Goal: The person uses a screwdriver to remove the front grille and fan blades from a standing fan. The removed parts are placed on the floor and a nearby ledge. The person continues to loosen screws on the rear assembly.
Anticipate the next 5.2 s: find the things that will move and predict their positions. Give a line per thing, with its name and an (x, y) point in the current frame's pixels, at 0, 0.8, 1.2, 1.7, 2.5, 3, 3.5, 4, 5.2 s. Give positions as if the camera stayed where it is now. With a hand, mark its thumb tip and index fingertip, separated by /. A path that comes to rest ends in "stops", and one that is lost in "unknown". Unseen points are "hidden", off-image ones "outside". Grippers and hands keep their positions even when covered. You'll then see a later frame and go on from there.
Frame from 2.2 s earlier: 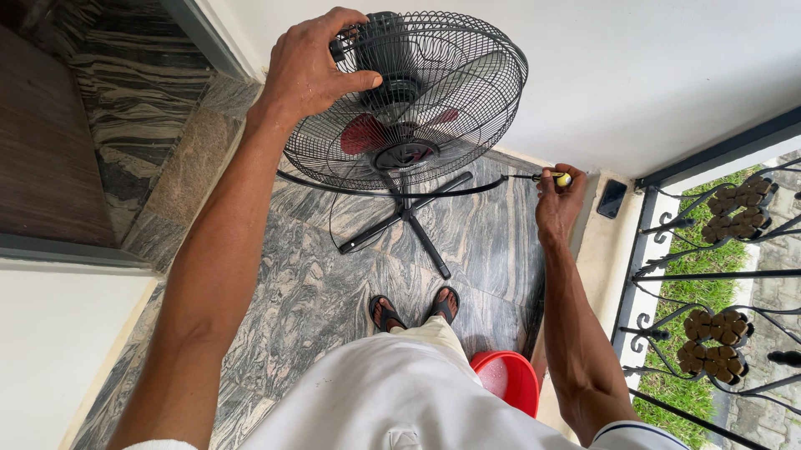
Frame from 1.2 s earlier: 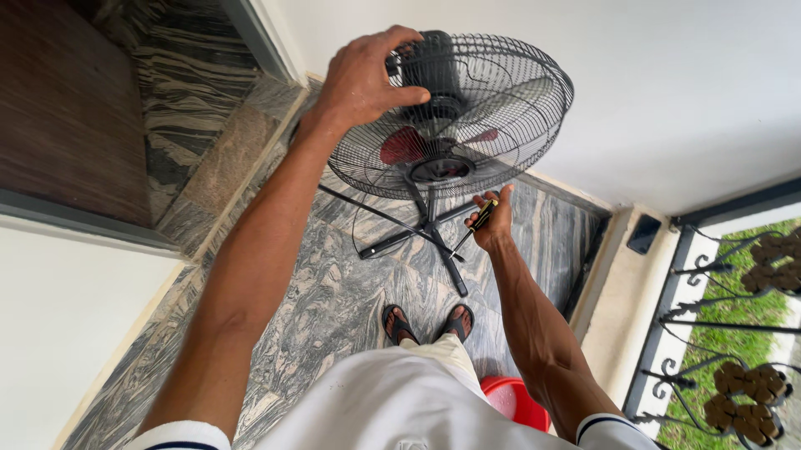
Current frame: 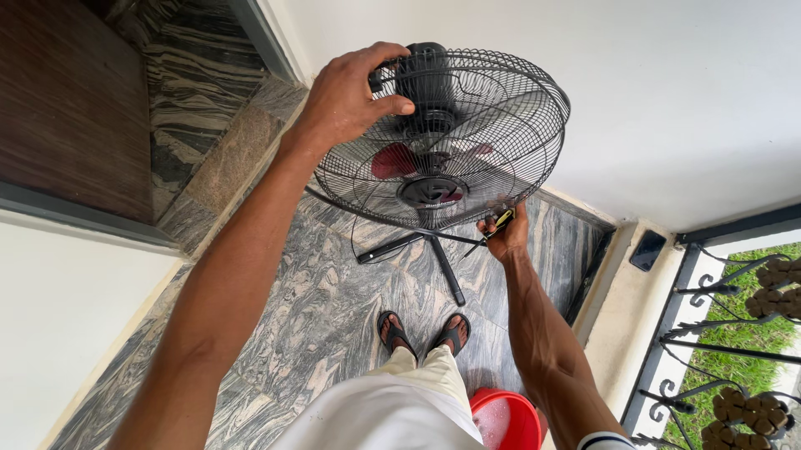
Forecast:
yellow and black screwdriver: (494, 228) (542, 327) (562, 313) (580, 328) (613, 274) (611, 229) (591, 258) (594, 273) (641, 220)
round wire front grille: (433, 181) (506, 304) (539, 324) (572, 322) (615, 236) (614, 185) (598, 182) (590, 197) (590, 197)
black grille rim band: (400, 225) (423, 228) (454, 235) (594, 297) (624, 190) (586, 183) (591, 167) (599, 178) (635, 154)
left hand: (416, 117)/(403, 54) (415, 89)/(403, 46) (414, 107)/(409, 53) (505, 261)/(506, 241) (577, 236)/(573, 231) (566, 225)/(562, 221) (570, 228)/(568, 227) (594, 223)/(585, 215) (535, 185)/(517, 179)
right hand: (526, 194)/(499, 201) (484, 292)/(494, 296) (549, 311)/(562, 307) (569, 320)/(576, 326) (605, 260)/(610, 274) (605, 215)/(609, 232) (588, 239)/(585, 251) (586, 274)/(590, 272) (644, 223)/(650, 209)

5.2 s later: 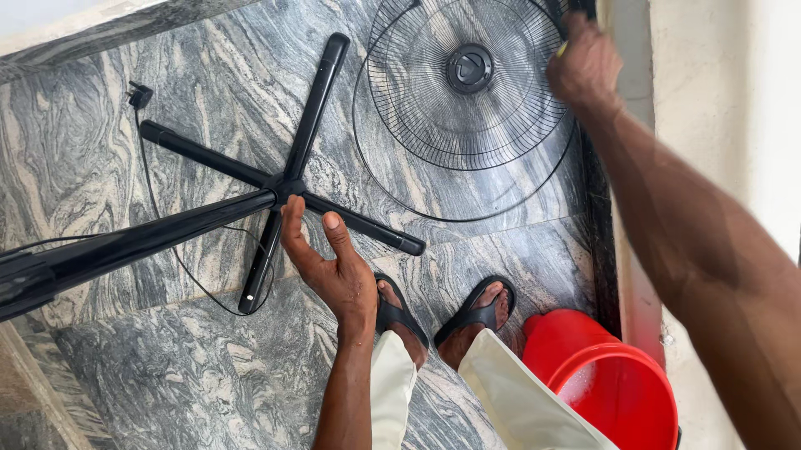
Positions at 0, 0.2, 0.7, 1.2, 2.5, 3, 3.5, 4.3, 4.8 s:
yellow and black screwdriver: (562, 51) (525, 135) (505, 229) (483, 233) outside outside outside outside outside
black grille rim band: (451, 220) (447, 215) (459, 207) (417, 339) stops
black standing fan: (113, 250) (113, 250) (113, 250) (113, 250) (113, 250) (113, 250) (113, 250) outside outside
red and grey fan blades: outside outside outside outside outside outside outside outside (37, 231)
left hand: (332, 220)/(302, 202) (339, 213)/(314, 198) (418, 195)/(400, 165) (424, 251)/(411, 228) outside outside outside outside outside
right hand: (569, 55)/(569, 20) (515, 146)/(524, 131) (497, 193)/(503, 190) (493, 218)/(494, 209) outside outside outside outside outside

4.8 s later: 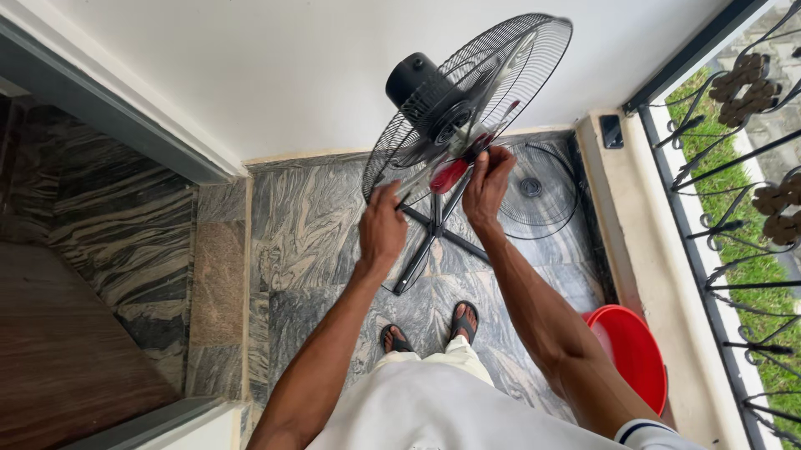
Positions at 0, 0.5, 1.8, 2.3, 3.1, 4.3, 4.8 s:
yellow and black screwdriver: (402, 201) (402, 208) (430, 196) (433, 195) (434, 195) (443, 187) (441, 189)
left hand: (396, 213)/(395, 184) (396, 216)/(396, 184) (432, 191)/(430, 174) (430, 197)/(433, 172) (435, 191)/(435, 174) (434, 196)/(437, 159) (441, 196)/(434, 161)
right hand: (484, 153)/(490, 151) (482, 151)/(487, 150) (487, 150)/(488, 156) (488, 149)/(487, 157) (489, 155)/(489, 157) (485, 147)/(474, 156) (484, 162)/(491, 160)

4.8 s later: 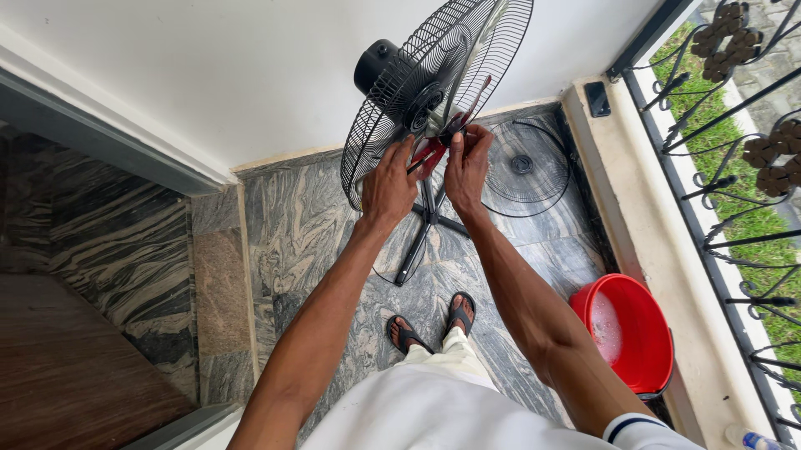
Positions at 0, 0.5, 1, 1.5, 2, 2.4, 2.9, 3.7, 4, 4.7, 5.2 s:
yellow and black screwdriver: (417, 164) (417, 213) (417, 161) (412, 162) (416, 156) (416, 157) (415, 160) (422, 158) (426, 159) (424, 155) (419, 147)
left hand: (417, 172)/(406, 135) (432, 195)/(427, 182) (433, 157)/(420, 148) (424, 152)/(420, 153) (429, 142)/(423, 118) (428, 146)/(425, 123) (428, 148)/(428, 142) (434, 146)/(428, 122) (439, 144)/(434, 115) (437, 143)/(434, 138) (428, 137)/(426, 111)
right hand: (458, 131)/(466, 129) (465, 127)/(468, 129) (461, 136)/(470, 132) (453, 144)/(464, 135) (455, 140)/(462, 136) (457, 142)/(465, 137) (460, 138)/(465, 138) (464, 134)/(469, 134) (471, 134)/(474, 137) (474, 125)/(475, 135) (469, 130)/(461, 140)

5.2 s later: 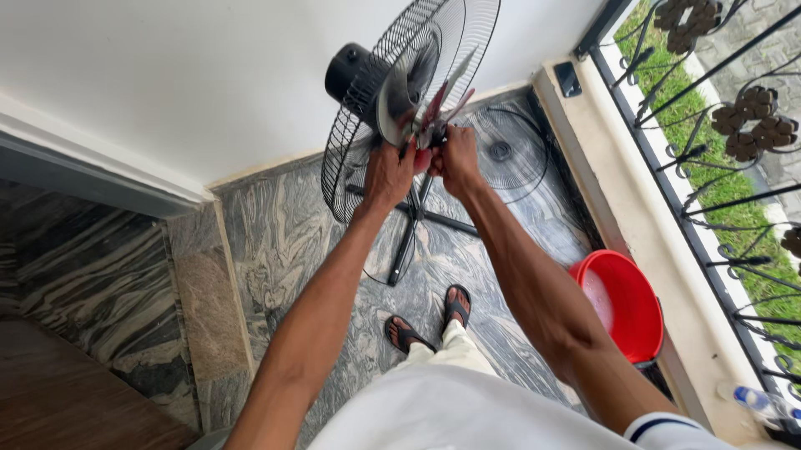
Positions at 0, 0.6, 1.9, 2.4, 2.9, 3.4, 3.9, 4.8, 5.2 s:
yellow and black screwdriver: (404, 149) (403, 151) (420, 146) (420, 207) (419, 221) (425, 206) (426, 205) (432, 199) (423, 151)
red and grey fan blades: (421, 122) (421, 122) (441, 113) (449, 167) (448, 182) (451, 171) (452, 174) (455, 163) (445, 119)
black blade cap nut: (439, 132) (450, 129) (450, 129) (450, 129) (466, 190) (470, 177) (471, 178) (473, 167) (462, 129)
left hand: (413, 138)/(409, 111) (416, 141)/(411, 116) (433, 136)/(432, 136) (432, 199)/(425, 184) (430, 215)/(417, 192) (440, 198)/(437, 162) (440, 201)/(442, 195) (447, 191)/(447, 181) (436, 140)/(435, 118)
right hand: (455, 127)/(448, 137) (462, 181)/(493, 147) (541, 303)/(526, 307) (489, 223)/(480, 222) (472, 201)/(471, 197) (466, 197)/(475, 198) (472, 195)/(476, 195) (474, 187)/(481, 176) (474, 130)/(463, 146)

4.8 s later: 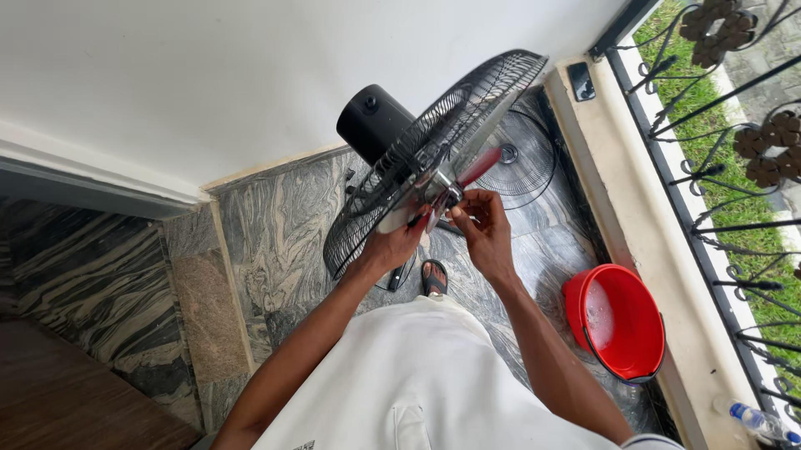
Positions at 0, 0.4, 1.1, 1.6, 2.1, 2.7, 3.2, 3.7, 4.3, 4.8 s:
yellow and black screwdriver: (414, 220) (407, 171) (415, 167) (419, 164) (418, 164) (410, 162) (407, 161) (403, 164) (397, 166) (398, 172)
red and grey fan blades: (438, 185) (430, 141) (453, 120) (447, 122) (444, 119) (439, 114) (441, 112) (431, 109) (430, 116) (434, 123)
black blade cap nut: (452, 198) (446, 153) (468, 130) (461, 133) (459, 130) (455, 121) (456, 118) (446, 117) (443, 128) (445, 134)
left hand: (429, 213)/(430, 203) (420, 161)/(421, 139) (419, 171)/(416, 162) (423, 172)/(418, 166) (421, 172)/(417, 169) (414, 169)/(411, 163) (412, 168)/(407, 158) (407, 174)/(399, 154) (407, 166)/(401, 160) (411, 167)/(406, 163)
right hand: (456, 210)/(464, 198) (459, 152)/(448, 167) (462, 140)/(475, 133) (473, 133)/(471, 140) (466, 136)/(467, 139) (456, 132)/(460, 136) (454, 133)/(464, 128) (452, 118)/(454, 125) (452, 129)/(454, 133) (465, 132)/(447, 149)

